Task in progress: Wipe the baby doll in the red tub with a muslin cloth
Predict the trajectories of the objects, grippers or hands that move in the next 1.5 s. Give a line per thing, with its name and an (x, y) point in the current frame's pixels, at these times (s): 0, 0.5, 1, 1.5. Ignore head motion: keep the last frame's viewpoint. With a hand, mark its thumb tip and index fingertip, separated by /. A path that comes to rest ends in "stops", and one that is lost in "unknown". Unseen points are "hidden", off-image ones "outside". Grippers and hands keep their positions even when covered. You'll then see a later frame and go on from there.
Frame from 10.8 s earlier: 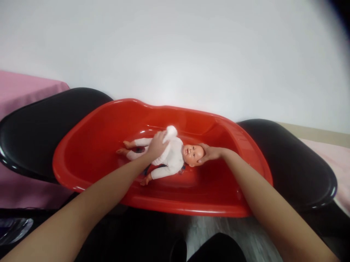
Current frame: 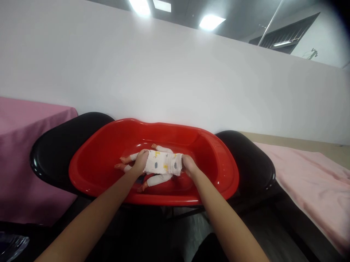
white muslin cloth: (162, 162) (165, 166) (170, 162) (166, 169)
right hand: (180, 159)/(178, 160) (169, 160)/(171, 163) (176, 160)/(172, 159) (169, 177)/(167, 176)

